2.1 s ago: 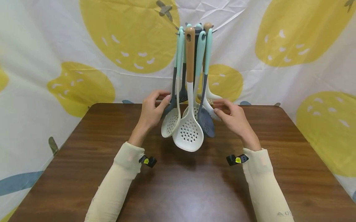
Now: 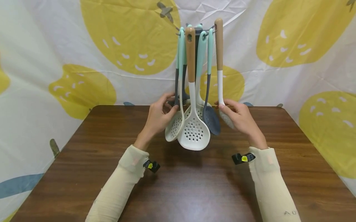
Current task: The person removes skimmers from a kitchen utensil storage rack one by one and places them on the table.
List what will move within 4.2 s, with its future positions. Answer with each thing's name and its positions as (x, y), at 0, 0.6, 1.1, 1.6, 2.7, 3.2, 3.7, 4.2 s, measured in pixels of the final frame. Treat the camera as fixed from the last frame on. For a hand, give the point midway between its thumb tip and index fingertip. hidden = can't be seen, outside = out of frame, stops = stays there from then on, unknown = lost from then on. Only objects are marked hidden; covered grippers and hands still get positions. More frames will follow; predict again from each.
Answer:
white skimmer with wooden handle: (220, 83) (254, 94) (280, 111) (293, 129) (287, 137) (286, 138) stops
right hand: (213, 106) (242, 110) (268, 123) (285, 139) (285, 145) (285, 143) (285, 140) (281, 121)

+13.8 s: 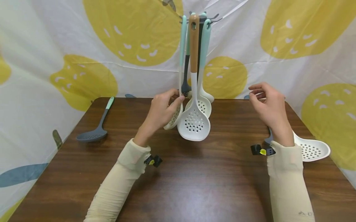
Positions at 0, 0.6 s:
right hand: (243, 93) (224, 97)

